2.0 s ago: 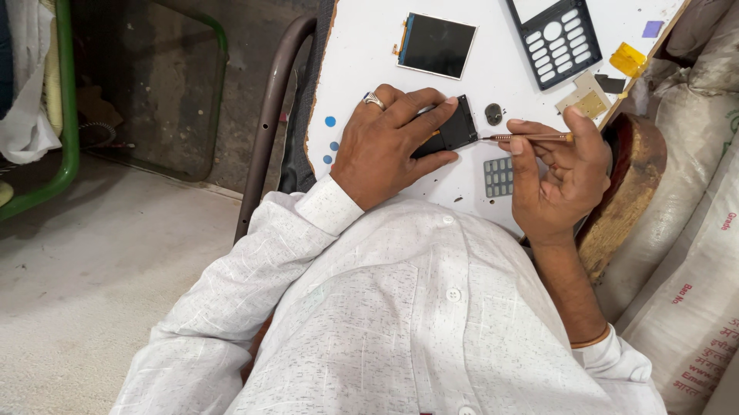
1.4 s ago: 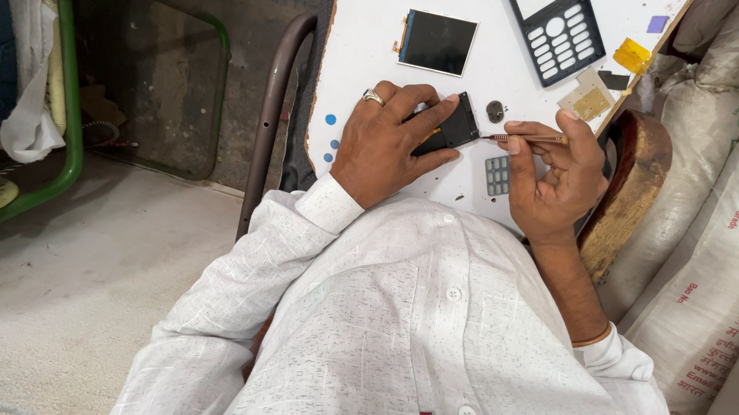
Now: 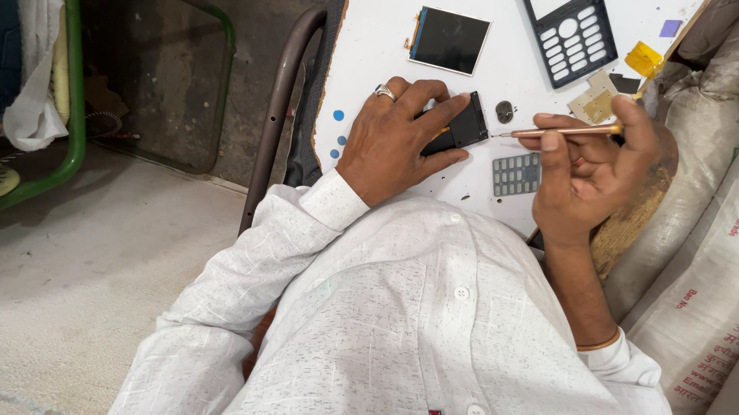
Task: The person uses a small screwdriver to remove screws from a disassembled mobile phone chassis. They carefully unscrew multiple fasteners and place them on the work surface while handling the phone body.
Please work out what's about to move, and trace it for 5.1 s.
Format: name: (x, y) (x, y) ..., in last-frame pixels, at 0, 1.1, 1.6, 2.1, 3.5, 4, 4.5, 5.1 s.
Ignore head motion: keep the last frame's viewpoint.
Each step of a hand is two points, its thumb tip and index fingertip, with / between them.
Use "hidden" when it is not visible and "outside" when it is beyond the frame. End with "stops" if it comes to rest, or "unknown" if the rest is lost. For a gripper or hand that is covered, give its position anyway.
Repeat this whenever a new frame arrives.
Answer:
copper precision screwdriver: (562, 131) (563, 151) (558, 158) (551, 168) (567, 140) (547, 134) (540, 137) (526, 138)
left hand: (461, 158)/(464, 100) (489, 187)/(486, 154) (481, 174)/(475, 164) (479, 176)/(473, 166) (465, 144)/(460, 110) stops
right hand: (555, 133)/(612, 107) (557, 156)/(615, 126) (547, 160)/(609, 135) (539, 169)/(597, 150) (560, 140)/(620, 120) (536, 137)/(590, 115) (529, 138)/(577, 114) (512, 135)/(546, 113)

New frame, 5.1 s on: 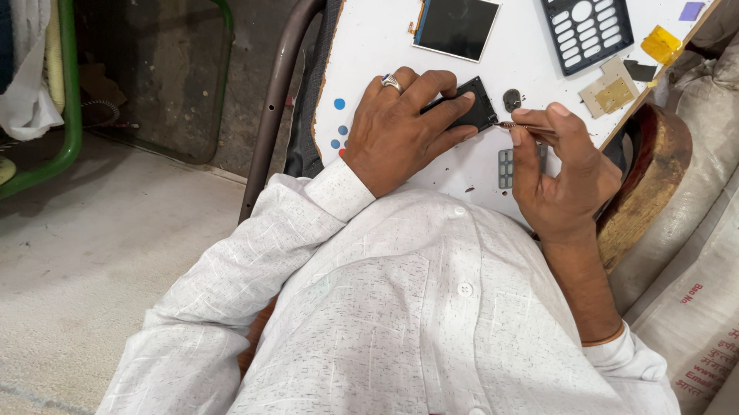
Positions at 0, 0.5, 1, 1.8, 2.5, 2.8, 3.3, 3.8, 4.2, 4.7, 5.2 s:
copper precision screwdriver: (533, 128) (533, 121) (531, 120) (525, 116) (534, 109) (531, 119) (531, 118) (536, 114) (534, 112) stops
right hand: (519, 124)/(555, 101) (505, 116)/(550, 88) (505, 117)/(545, 90) (508, 120)/(536, 84) (507, 114)/(551, 81) (513, 119)/(552, 87) (513, 119)/(548, 93) (512, 114)/(550, 85) (512, 113)/(549, 85) (505, 110)/(548, 81) (506, 106)/(546, 76)

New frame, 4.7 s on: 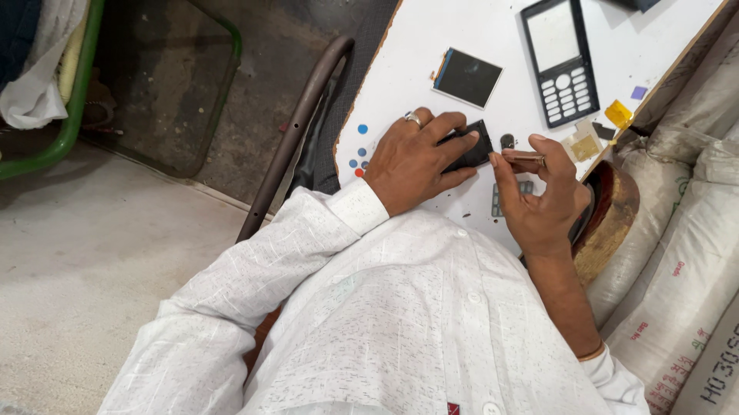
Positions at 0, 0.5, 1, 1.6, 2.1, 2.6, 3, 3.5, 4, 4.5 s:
copper precision screwdriver: (521, 158) (522, 156) (532, 152) (535, 130) (543, 123) (540, 121) (535, 118) (532, 122) (537, 117) (565, 123)
black phone chassis: (465, 148) (466, 148) (465, 149) (475, 128) (484, 119) (482, 119) (479, 121) stops
left hand: (470, 176)/(471, 140) (473, 175)/(471, 139) (470, 176)/(470, 140) (478, 155)/(480, 115) (486, 145)/(487, 104) (483, 142)/(484, 105) (478, 143)/(478, 107) (473, 148)/(474, 109) stops
right hand: (499, 155)/(537, 134) (499, 152)/(535, 131) (524, 154)/(562, 142) (516, 135)/(567, 113) (525, 129)/(576, 112) (524, 130)/(575, 109) (514, 127)/(565, 103) (513, 127)/(566, 107) (516, 125)/(570, 103) (544, 124)/(612, 112)

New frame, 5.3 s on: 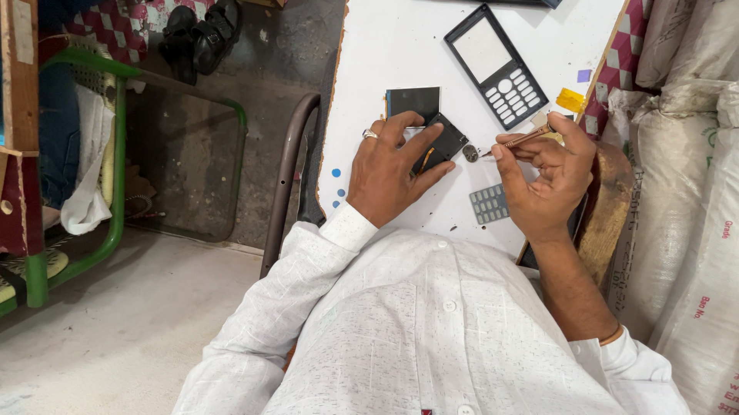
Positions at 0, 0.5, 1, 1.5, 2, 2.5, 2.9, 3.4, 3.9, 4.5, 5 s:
copper precision screwdriver: (523, 138) hidden hidden hidden (568, 156) (527, 167) (525, 172) (525, 177) (512, 187) (510, 183) (522, 169)
left hand: (449, 167)/(436, 132) (456, 168)/(461, 160) (473, 157)/(475, 150) (436, 157)/(429, 145) (424, 193)/(418, 177) (447, 196)/(444, 177) (451, 200)/(446, 182) (450, 203)/(443, 189) (449, 202)/(440, 189) (445, 203)/(438, 190) (433, 184)/(430, 174)
right hand: (506, 150)/(553, 127) (585, 275)/(642, 241) (521, 240)/(527, 213) (569, 220)/(571, 203) (561, 163)/(640, 115) (519, 168)/(576, 126) (517, 173)/(569, 133) (516, 176)/(569, 135) (500, 187)/(555, 152) (493, 189)/(555, 147) (523, 175)/(583, 132)

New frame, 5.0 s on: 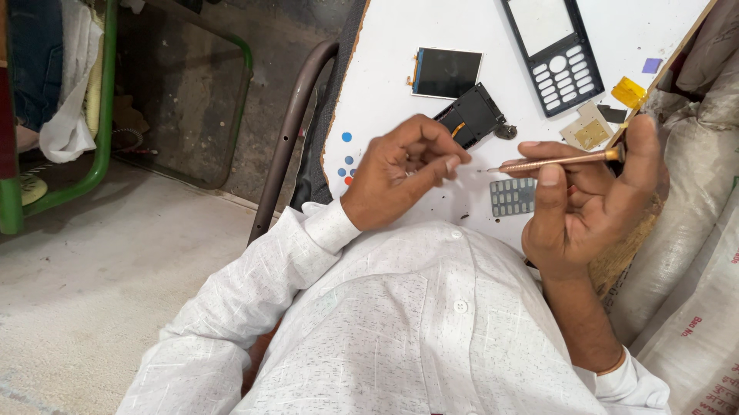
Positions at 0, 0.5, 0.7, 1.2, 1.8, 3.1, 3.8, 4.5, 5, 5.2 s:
copper precision screwdriver: (555, 163) (525, 91) (523, 90) (521, 90) (513, 92) (513, 91) (518, 86) (513, 84) (501, 94) (503, 94)
black phone chassis: (465, 120) (465, 124) (467, 124) (467, 124) (467, 127) (472, 132) stops
left hand: (451, 164)/(450, 153) (471, 159)/(452, 100) (477, 163)/(455, 99) (480, 173)/(456, 101) (479, 169)/(460, 104) (482, 173)/(467, 112) stops
right hand: (554, 169)/(637, 131) (523, 93)/(581, 45) (523, 90)/(577, 45) (518, 92)/(568, 49) (506, 95)/(545, 51) (497, 101)/(535, 49) (499, 97)/(539, 42) (502, 101)/(529, 42) (491, 104)/(510, 59) (485, 98)/(504, 55)

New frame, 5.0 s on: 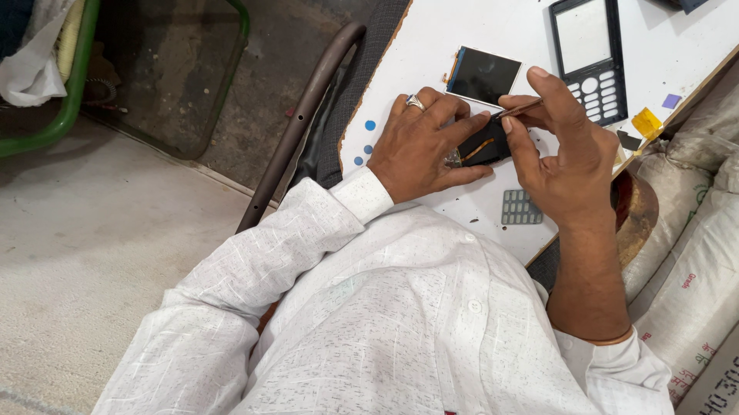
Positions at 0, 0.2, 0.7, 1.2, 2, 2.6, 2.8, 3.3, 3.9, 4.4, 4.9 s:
right hand: (508, 116)/(539, 77) (502, 110)/(534, 72) (507, 109)/(543, 71) (504, 106)/(541, 64) (503, 110)/(542, 67) (513, 116)/(545, 75) (509, 109)/(550, 61) (513, 109)/(565, 81) (502, 112)/(560, 87) (504, 118)/(553, 84) (509, 117)/(562, 85)

